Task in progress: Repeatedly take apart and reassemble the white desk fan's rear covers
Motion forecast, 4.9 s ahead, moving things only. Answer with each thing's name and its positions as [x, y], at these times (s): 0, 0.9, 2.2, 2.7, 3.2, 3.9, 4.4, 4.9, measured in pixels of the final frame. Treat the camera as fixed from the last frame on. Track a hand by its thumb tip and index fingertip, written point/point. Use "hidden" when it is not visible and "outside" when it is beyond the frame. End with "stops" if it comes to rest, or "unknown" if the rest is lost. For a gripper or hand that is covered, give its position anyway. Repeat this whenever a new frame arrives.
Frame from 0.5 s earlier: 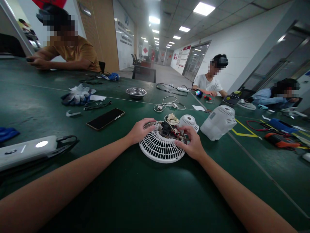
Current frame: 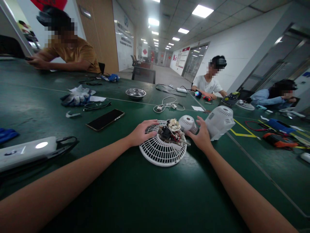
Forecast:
right hand: [187, 131]/[196, 117] [196, 123]/[193, 124] [193, 125]/[194, 122] [187, 130]/[197, 120] [176, 140]/[179, 136] [179, 137]/[178, 139] [179, 138]/[178, 137] [180, 133]/[181, 122]

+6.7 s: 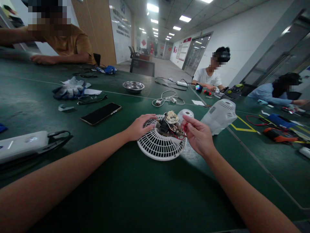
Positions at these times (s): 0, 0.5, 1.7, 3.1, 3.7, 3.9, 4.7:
left hand: [155, 125]/[158, 119] [155, 125]/[158, 119] [155, 126]/[158, 118] [155, 126]/[158, 118] [156, 126]/[158, 119] [155, 126]/[158, 119] [168, 127]/[164, 126]
right hand: [187, 124]/[184, 117] [187, 125]/[185, 118] [186, 134]/[183, 127] [186, 136]/[183, 127] [185, 135]/[182, 126] [186, 134]/[182, 126] [181, 133]/[184, 132]

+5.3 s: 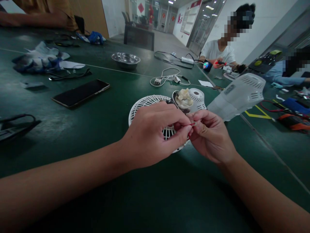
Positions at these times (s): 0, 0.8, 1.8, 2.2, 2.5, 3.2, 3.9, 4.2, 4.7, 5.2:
left hand: [187, 126]/[190, 133] [191, 129]/[195, 137] [190, 132]/[194, 140] [193, 134]/[196, 141] [193, 135]/[195, 140] [188, 122]/[192, 126] [171, 116]/[171, 120] [159, 103]/[161, 103] [146, 99]/[149, 94] [147, 101]/[151, 96]
right hand: [193, 124]/[195, 119] [197, 127]/[199, 123] [198, 128]/[203, 119] [197, 129]/[204, 118] [197, 128]/[204, 119] [186, 133]/[188, 118] [192, 116]/[193, 123] [197, 114]/[202, 122] [190, 115]/[188, 120] [193, 116]/[194, 119]

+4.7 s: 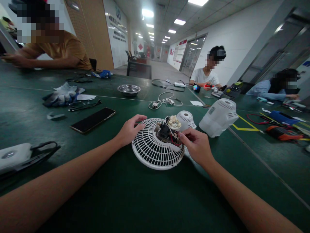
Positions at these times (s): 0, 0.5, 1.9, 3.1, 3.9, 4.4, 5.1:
left hand: [145, 123]/[147, 119] [145, 125]/[149, 120] [146, 125]/[149, 120] [145, 125]/[149, 120] [146, 125]/[149, 120] [145, 125]/[149, 120] [150, 127]/[148, 120]
right hand: [179, 134]/[178, 138] [181, 135]/[183, 137] [179, 134]/[178, 133] [175, 141]/[178, 133] [176, 140]/[176, 134] [177, 139]/[178, 134] [181, 140]/[181, 137]

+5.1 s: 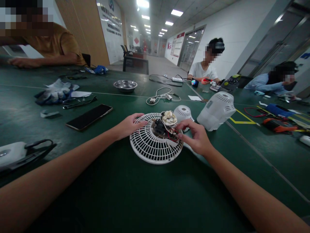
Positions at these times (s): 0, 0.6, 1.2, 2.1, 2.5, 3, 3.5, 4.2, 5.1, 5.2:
white fan grille with motor and wires: [157, 137] [154, 145] [152, 147] [152, 147] [152, 147] [152, 139] [155, 136] stops
small white vented motor cover: [183, 115] [183, 115] [183, 115] [183, 115] [183, 115] [183, 115] [183, 117] [171, 116] [177, 112] [173, 115]
left hand: [147, 122]/[145, 115] [146, 125]/[148, 119] [146, 125]/[148, 119] [147, 125]/[148, 119] [146, 124]/[148, 119] [143, 120]/[142, 116] [141, 117]/[141, 115] [141, 117]/[142, 115] [145, 124]/[151, 119] [145, 123]/[151, 118]
right hand: [178, 134]/[178, 131] [173, 141]/[173, 139] [169, 146]/[164, 144] [168, 146]/[164, 143] [174, 142]/[168, 133] [189, 118]/[187, 123] [180, 126]/[190, 109] [174, 128]/[185, 108] [176, 129]/[196, 102] [174, 131]/[191, 105]

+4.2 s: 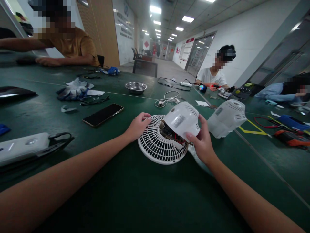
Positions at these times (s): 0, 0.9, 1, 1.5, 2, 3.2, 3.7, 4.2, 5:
white fan grille with motor and wires: [163, 138] [164, 139] [164, 139] [164, 139] [164, 140] [160, 151] [164, 143] [164, 141] [165, 141]
small white vented motor cover: [183, 120] [189, 117] [186, 119] [175, 123] [177, 126] [176, 132] stops
left hand: [151, 118]/[152, 117] [155, 125]/[161, 121] [155, 125]/[161, 121] [159, 125]/[162, 119] [163, 137]/[166, 118] [170, 148]/[169, 127] [164, 137]/[171, 115] [170, 152]/[174, 111] [168, 153]/[173, 116]
right hand: [185, 132]/[195, 113] [187, 134]/[208, 109] [185, 136]/[203, 111] [178, 138]/[189, 114] [181, 137]/[189, 114] [176, 148]/[184, 119] [182, 147]/[188, 117] [181, 149]/[184, 119] [182, 150]/[181, 122]

